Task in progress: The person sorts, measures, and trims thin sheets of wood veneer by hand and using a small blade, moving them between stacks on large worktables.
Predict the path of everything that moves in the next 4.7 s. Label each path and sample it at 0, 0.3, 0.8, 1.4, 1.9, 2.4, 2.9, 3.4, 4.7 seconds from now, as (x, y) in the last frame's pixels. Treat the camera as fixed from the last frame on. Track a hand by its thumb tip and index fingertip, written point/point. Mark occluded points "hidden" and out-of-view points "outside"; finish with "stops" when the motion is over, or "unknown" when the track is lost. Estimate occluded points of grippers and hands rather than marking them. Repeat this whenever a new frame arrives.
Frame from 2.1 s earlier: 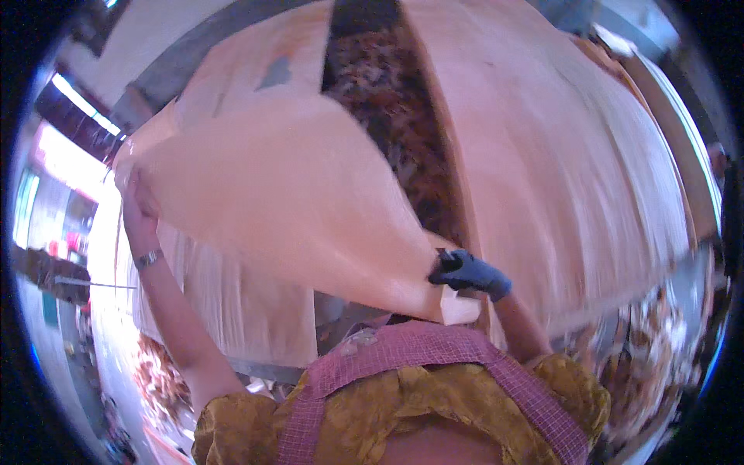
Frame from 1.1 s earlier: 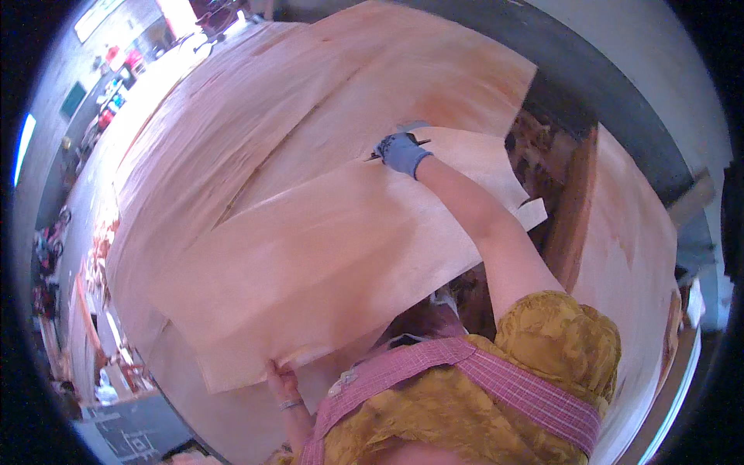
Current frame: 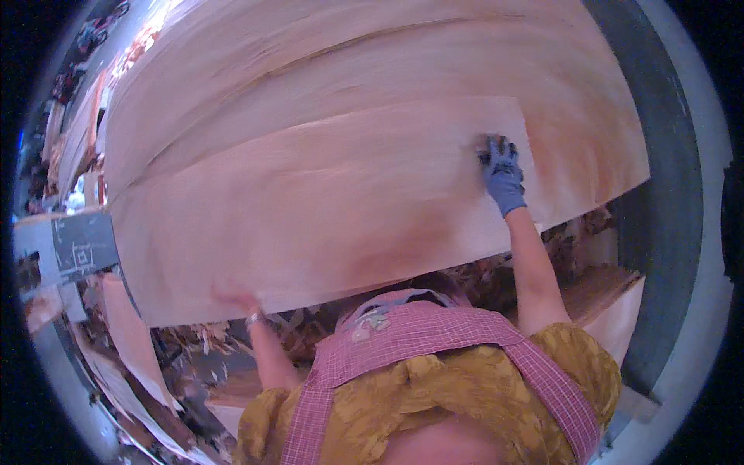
loose pale veneer sheet: (331, 203) (297, 220) (269, 224) (270, 231) (331, 221) (434, 204) (332, 225) (288, 227) (488, 194)
small metal cutting blade: (484, 149) (455, 143) (321, 151) (361, 213) (406, 237) (510, 199) (444, 130) (343, 129) (519, 181)
left hand: (228, 280)/(213, 284) (333, 178)/(308, 155) (313, 167)/(300, 150) (325, 166)/(303, 151) (362, 177)/(349, 159) (353, 178)/(340, 159) (362, 175)/(346, 157) (362, 149)/(331, 129) (502, 156)/(499, 134)
right hand: (484, 156)/(493, 137) (450, 151)/(454, 139) (329, 162)/(335, 154) (376, 230)/(375, 213) (426, 245)/(423, 237) (520, 197)/(515, 196) (452, 132)/(446, 127) (350, 136)/(344, 131) (530, 196)/(529, 178)

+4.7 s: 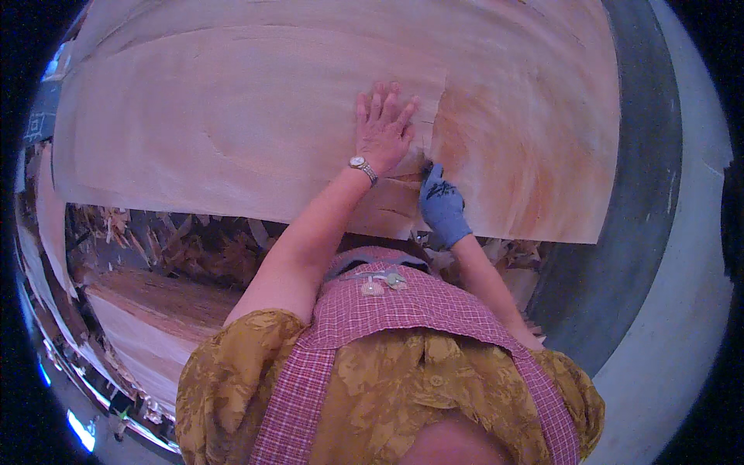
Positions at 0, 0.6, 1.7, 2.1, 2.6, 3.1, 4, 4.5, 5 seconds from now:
loose pale veneer sheet: (250, 122) (250, 122) (121, 95) (124, 91) (125, 130) (141, 137) (192, 36) outside outside
small metal cutting blade: (427, 166) (454, 98) (344, 121) (344, 120) (343, 118) (351, 113) (381, 110) (379, 116) (381, 100)
large oval veneer patch: hidden hidden (321, 103) (321, 103) (321, 103) (321, 103) (351, 114) (338, 115) (342, 94)
narrow veneer offcut: hidden hidden hidden hidden (175, 183) (175, 183) (175, 183) (175, 183) (168, 239)
left hand: (411, 126)/(417, 99) (421, 124)/(420, 91) (182, 85)/(171, 46) (177, 44)/(191, 19) (138, 92)/(139, 91) (144, 122)/(159, 87) outside (136, 108)/(144, 70) (132, 246)/(135, 237)
right hand: (432, 189)/(440, 169) (448, 110)/(454, 96) (351, 124)/(352, 107) (353, 124)/(352, 105) (351, 122)/(351, 103) (352, 117)/(354, 99) (375, 126)/(382, 110) (380, 125)/(386, 106) (375, 102)/(384, 84)

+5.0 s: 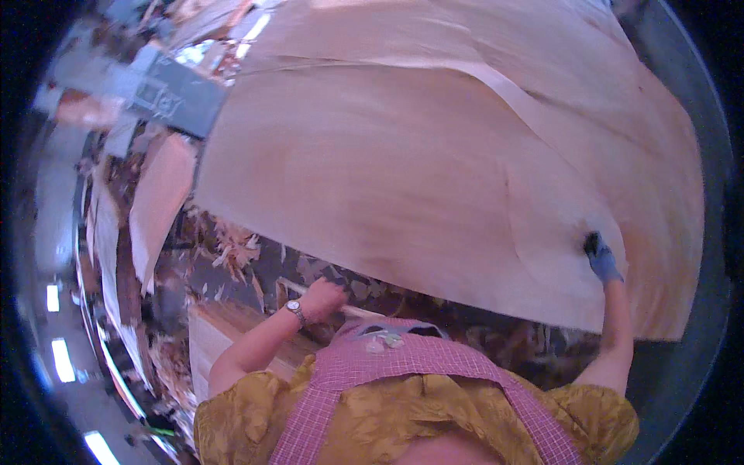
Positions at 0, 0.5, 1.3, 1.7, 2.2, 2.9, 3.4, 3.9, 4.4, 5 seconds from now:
small metal cutting blade: (591, 244) (597, 224) (132, 53) (166, 130) (171, 138) (505, 285) (508, 252) (570, 289) (555, 339) (574, 324)
white paper tape strip: hidden (152, 84) (182, 112) (143, 91) (148, 109) (494, 230) (500, 215) (554, 269) (547, 315) (558, 314)
left hand: (331, 312)/(338, 304) (188, 113)/(190, 112) (218, 137)/(222, 136) (210, 116)/(205, 109) (139, 95)/(165, 71) (505, 176)/(496, 172) (499, 161)/(501, 150) (491, 181)/(505, 171) (530, 321)/(549, 303) (535, 323)/(556, 304)
right hand: (588, 245)/(592, 231) (593, 229)/(604, 217) (136, 70)/(143, 64) (159, 128)/(165, 130) (167, 143)/(167, 128) (488, 280)/(483, 274) (497, 250)/(490, 250) (559, 298)/(554, 300) (549, 346)/(549, 341) (571, 335)/(570, 332)

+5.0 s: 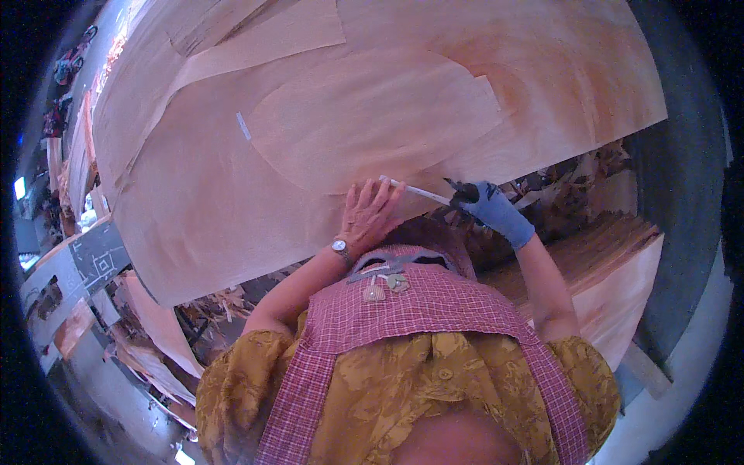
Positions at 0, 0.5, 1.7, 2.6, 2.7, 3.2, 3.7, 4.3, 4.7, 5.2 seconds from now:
loose pale veneer sheet: (157, 70) (157, 70) (157, 70) (157, 70) (157, 70) (157, 70) (157, 70) (146, 108) (130, 118) (130, 118)
small metal cutting blade: (455, 186) (478, 207) (515, 152) (430, 48) (431, 50) (529, 35) (479, 170) (395, 227) (479, 77) (535, 58)
large veneer sheet with a hole: (314, 134) (314, 134) (314, 134) (314, 134) (314, 134) (314, 134) (314, 134) (314, 134) (313, 112) (333, 117)
white paper tape strip: (418, 192) (464, 206) (500, 155) (446, 115) (433, 76) (485, 48) (421, 193) (312, 246) (278, 290) (283, 263)
left hand: (397, 220)/(400, 187) (403, 219)/(407, 186) (477, 157)/(491, 139) (412, 83)/(417, 55) (413, 85)/(419, 58) (410, 77)/(418, 53) (346, 69)/(323, 44) (232, 69)/(240, 66) (228, 185)/(200, 175) (231, 184)/(210, 181)
right hand: (457, 203)/(459, 196) (473, 214)/(473, 201) (516, 159)/(521, 157) (424, 63)/(425, 67) (430, 70)/(436, 71) (497, 55)/(494, 46) (445, 210)/(439, 199) (383, 190)/(360, 195) (480, 84)/(484, 65) (536, 67)/(540, 51)

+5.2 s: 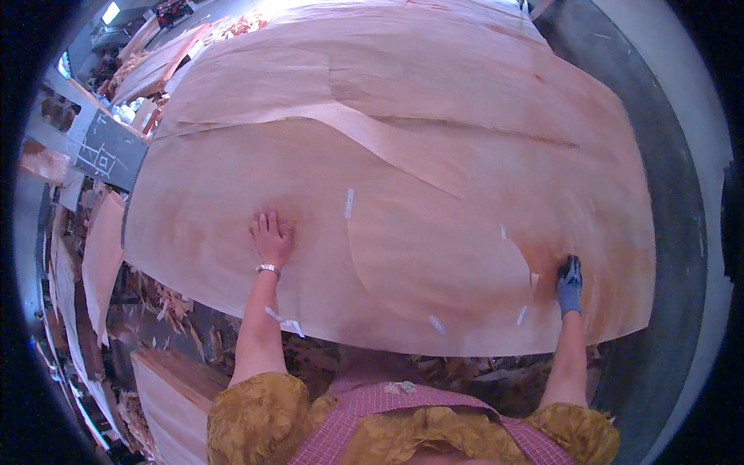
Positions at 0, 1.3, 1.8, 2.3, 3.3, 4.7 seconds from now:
loose pale veneer sheet: (273, 93) (285, 159) (286, 153) (293, 98) (253, 116) (247, 135)
small metal cutting blade: (567, 263) (461, 289) (464, 272) (509, 111) (422, 167) (375, 158)
large veneer sheet with a hole: (384, 232) (368, 284) stops
white paper tape strip: (285, 323) (277, 343) (256, 286) (233, 196) (257, 263) (338, 264)
left hand: (289, 226)/(273, 208) (304, 237)/(294, 206) (285, 188)/(293, 182) (268, 83)/(273, 80) (333, 180)/(335, 164) (373, 167)/(344, 145)
right hand: (566, 269)/(574, 258) (469, 288)/(475, 269) (473, 273)/(474, 264) (515, 118)/(513, 109) (417, 171)/(420, 164) (392, 157)/(387, 155)

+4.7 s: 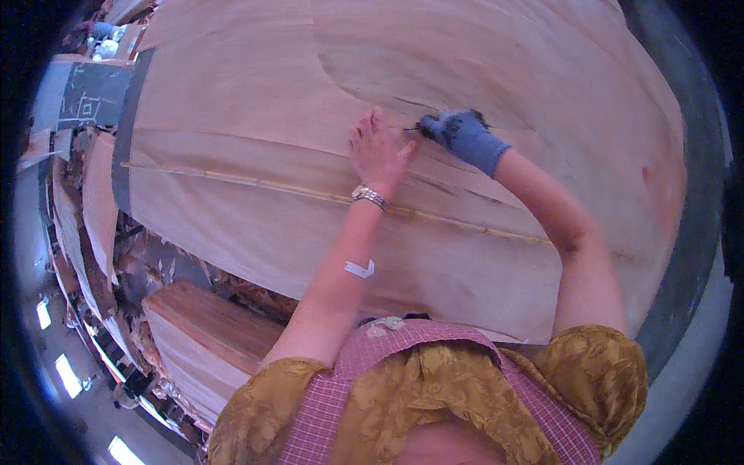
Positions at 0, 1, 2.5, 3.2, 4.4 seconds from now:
loose pale veneer sheet: (250, 81) (250, 81) (250, 81) (250, 81) (247, 139)
small metal cutting blade: (416, 128) (476, 153) (460, 187) (430, 245) (529, 259)
white paper tape strip: (360, 269) (350, 253) (348, 210) (357, 215) (462, 287)
small leaf-shaped veneer patch: hidden (436, 156) (476, 159) (472, 160) (467, 178)
left hand: (413, 145)/(377, 109) (407, 144)/(375, 104) (415, 156)/(429, 133) (427, 150)/(430, 132) (433, 277)/(441, 257)
right hand: (439, 132)/(432, 127) (495, 158)/(499, 149) (448, 189)/(436, 180) (414, 249)/(424, 231) (497, 265)/(487, 258)

